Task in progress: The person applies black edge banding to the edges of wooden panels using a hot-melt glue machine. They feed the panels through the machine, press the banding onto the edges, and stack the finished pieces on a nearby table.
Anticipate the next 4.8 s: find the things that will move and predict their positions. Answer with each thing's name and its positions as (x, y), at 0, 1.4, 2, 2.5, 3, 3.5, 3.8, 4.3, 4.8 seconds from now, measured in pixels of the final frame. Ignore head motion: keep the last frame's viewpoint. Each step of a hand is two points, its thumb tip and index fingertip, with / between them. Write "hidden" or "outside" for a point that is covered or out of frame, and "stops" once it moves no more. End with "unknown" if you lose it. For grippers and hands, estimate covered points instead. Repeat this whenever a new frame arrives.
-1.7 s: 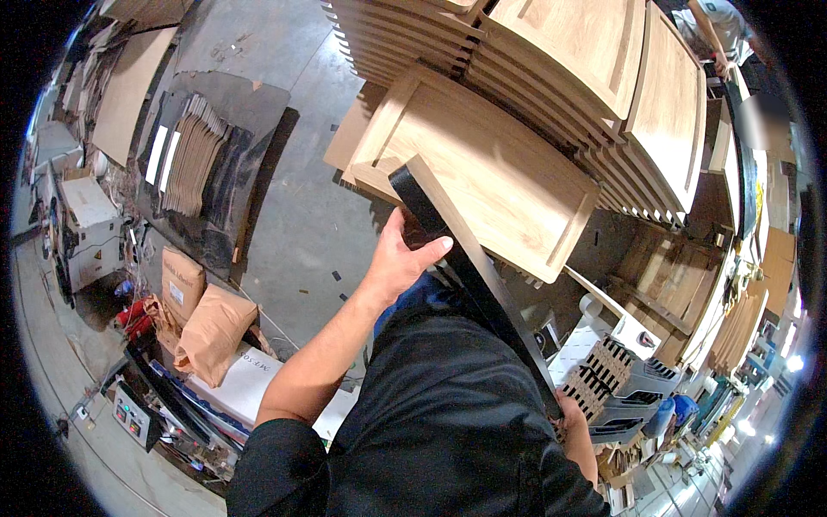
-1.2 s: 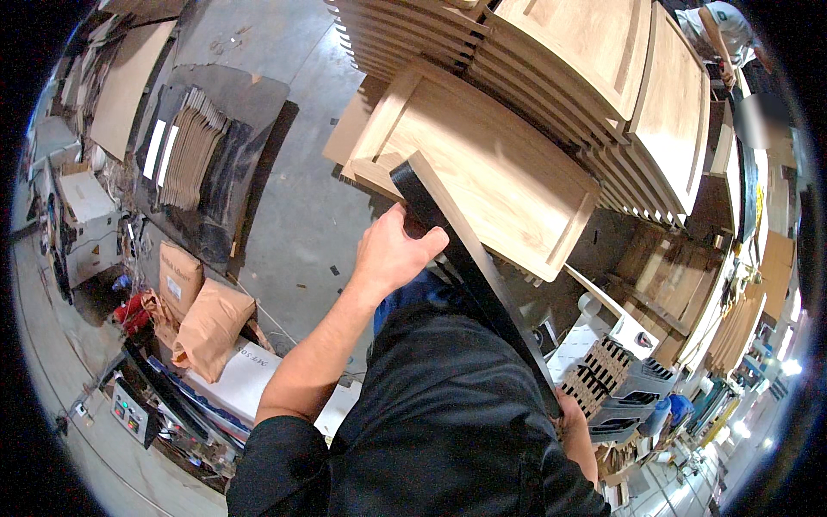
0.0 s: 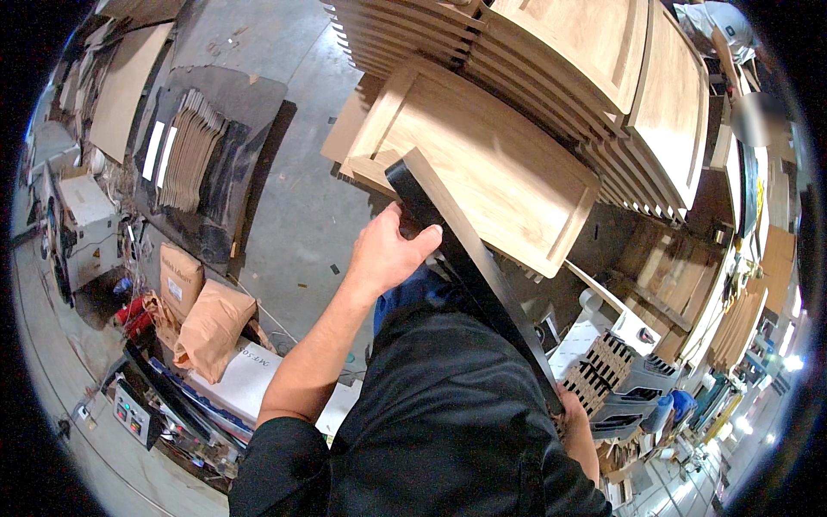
large black panel: (474, 280) (516, 254) (512, 254) (512, 254) (523, 251) (500, 271) (475, 273) (458, 316) (458, 360)
left hand: (436, 227)/(417, 211) (488, 212)/(459, 167) (486, 211)/(457, 172) (489, 209)/(461, 173) (511, 199)/(486, 181) (495, 198)/(468, 198) (501, 220)/(467, 199) (475, 287)/(464, 288) (461, 396)/(464, 364)
right hand: (560, 383)/(551, 394) (579, 388)/(575, 396) (575, 385)/(574, 397) (577, 387)/(574, 395) (582, 383)/(577, 387) (547, 390)/(542, 395) (516, 384)/(511, 390) (449, 377)/(443, 375) (431, 399)/(415, 396)

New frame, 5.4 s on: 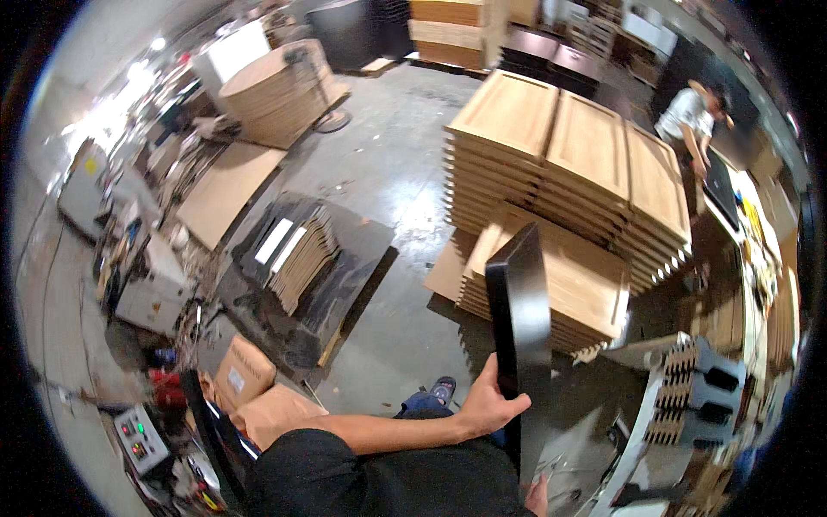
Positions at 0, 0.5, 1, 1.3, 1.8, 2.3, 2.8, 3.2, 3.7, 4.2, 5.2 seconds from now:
large black panel: (523, 343) (373, 360) (370, 402) (373, 394) (322, 339) (297, 327) (181, 304) (167, 298) (168, 277) (160, 255) (150, 245)
left hand: (527, 393)/(516, 354) (343, 370)/(328, 361) (335, 406)/(328, 406) (323, 394)/(323, 397) (274, 344)/(274, 354) (242, 328)/(238, 338) (206, 307)/(195, 316) (189, 308)/(177, 308) (192, 296)/(178, 294) (176, 279)/(166, 278) (155, 280)/(152, 274)
right hand: (536, 466)/(524, 475) (499, 388)/(500, 396) (497, 386)/(501, 396) (503, 359)/(519, 367) (432, 303)/(452, 312) (406, 304)/(422, 307) (179, 278)/(168, 273) (152, 271)/(135, 278) (149, 243)/(140, 246) (153, 223)/(142, 222) (150, 227)/(144, 225)

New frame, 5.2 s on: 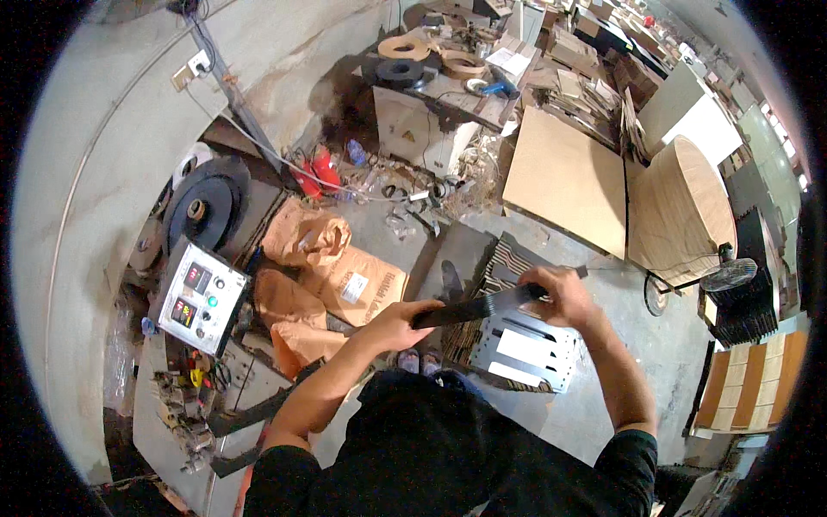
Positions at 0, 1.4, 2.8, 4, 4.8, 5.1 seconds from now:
large black panel: (491, 305) (455, 169) (457, 167) (450, 167) stops
left hand: (432, 329)/(442, 305) (297, 265)/(292, 268) (338, 182)/(341, 184) (393, 146)/(395, 147) (482, 317)/(483, 315) (451, 456)/(448, 456)
right hand: (525, 308)/(528, 283) (456, 154)/(456, 144) (450, 146)/(454, 138) (414, 269)/(416, 277) (404, 357)/(406, 360) (381, 425)/(382, 426)

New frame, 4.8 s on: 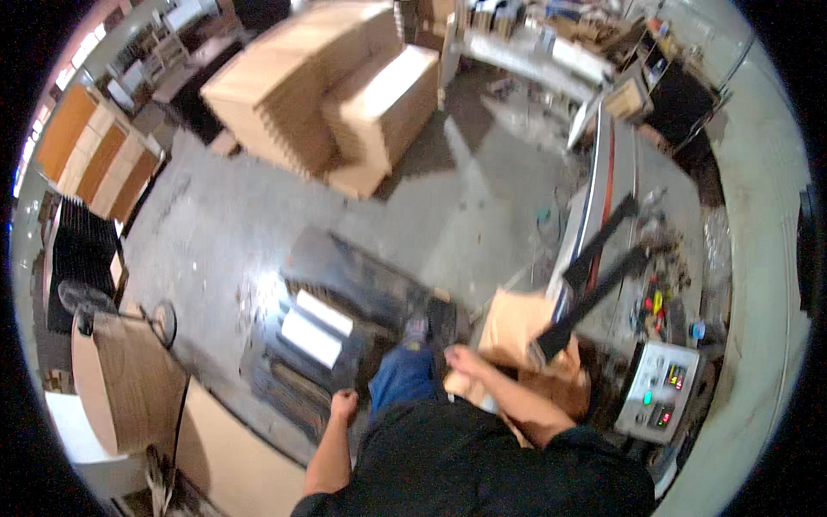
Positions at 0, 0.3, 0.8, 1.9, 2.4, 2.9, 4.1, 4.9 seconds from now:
left hand: (359, 387)/(357, 388) (416, 265)/(418, 260) (602, 82)/(603, 99) (635, 44)/(639, 47) (638, 51)/(639, 56) (620, 184)/(632, 185) (623, 209)/(635, 206) (624, 208)/(634, 205)
right hand: (447, 355)/(445, 350) (478, 281)/(476, 277) (525, 206)/(524, 206) (595, 242)/(611, 251) (594, 231)/(610, 243) (592, 228)/(610, 241) (605, 221)/(616, 236) (611, 216)/(622, 229)

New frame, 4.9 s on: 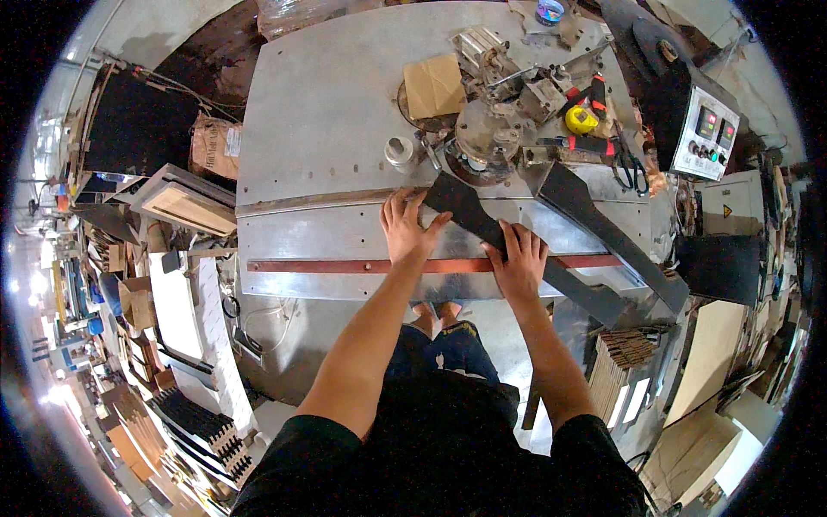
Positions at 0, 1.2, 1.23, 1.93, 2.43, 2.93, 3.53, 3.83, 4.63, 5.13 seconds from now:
black contoured rail with flared ends: (519, 252) (477, 232) (476, 231) (464, 219) (430, 206) (415, 199) (397, 187) (387, 179) (365, 169) (346, 170)
left hand: (447, 215)/(423, 192) (390, 212)/(395, 152) (389, 211)/(393, 152) (388, 200)/(402, 159) (380, 192)/(383, 177) (361, 182)/(361, 166) (386, 196)/(393, 167) (383, 196)/(390, 165) (352, 177)/(351, 146) (331, 182)/(336, 146)
right hand: (488, 246)/(505, 221) (448, 233)/(458, 208) (447, 233)/(457, 208) (428, 217)/(451, 206) (408, 205)/(431, 196) (445, 233)/(470, 211) (418, 213)/(442, 199) (410, 207)/(437, 188) (440, 233)/(479, 217) (414, 230)/(453, 212)

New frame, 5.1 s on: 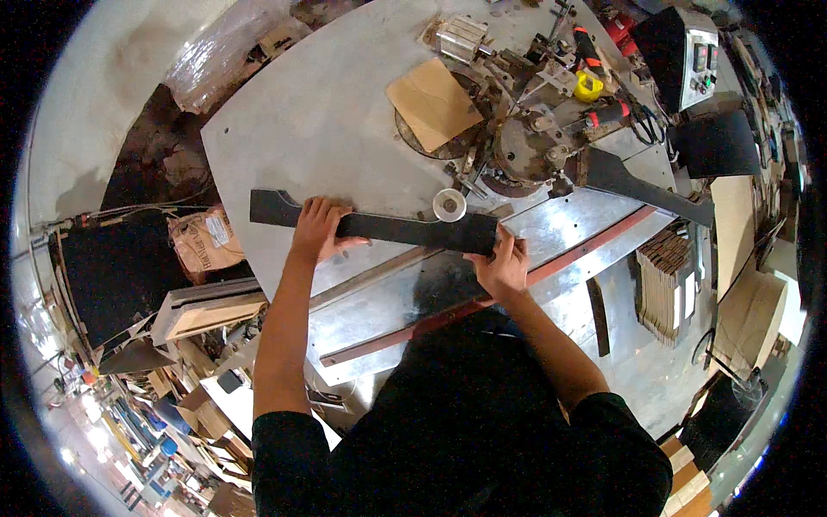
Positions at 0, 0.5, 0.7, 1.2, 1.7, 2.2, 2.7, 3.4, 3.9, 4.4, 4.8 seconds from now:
black contoured rail with flared ends: (372, 227) (353, 238) (344, 235) (310, 253) (307, 355) (398, 395) (450, 419) outside (300, 494) (244, 484) (281, 476)
left hand: (360, 244)/(346, 205) (342, 252)/(327, 223) (326, 250)/(316, 220) (299, 272)/(283, 253) (284, 385)/(322, 382) (356, 409)/(396, 405) (428, 451)/(433, 442) outside (300, 503)/(297, 493) (271, 488)/(278, 480) (287, 472)/(271, 475)
right hand: (468, 256)/(500, 224) (451, 251)/(479, 224) (443, 247)/(468, 224) (394, 229)/(415, 202) (402, 181)/(341, 187) (533, 174)/(397, 213) (548, 214)/(450, 270) (356, 474)/(366, 473) (330, 475)/(345, 470) (292, 487)/(274, 482) (285, 457)/(266, 453)

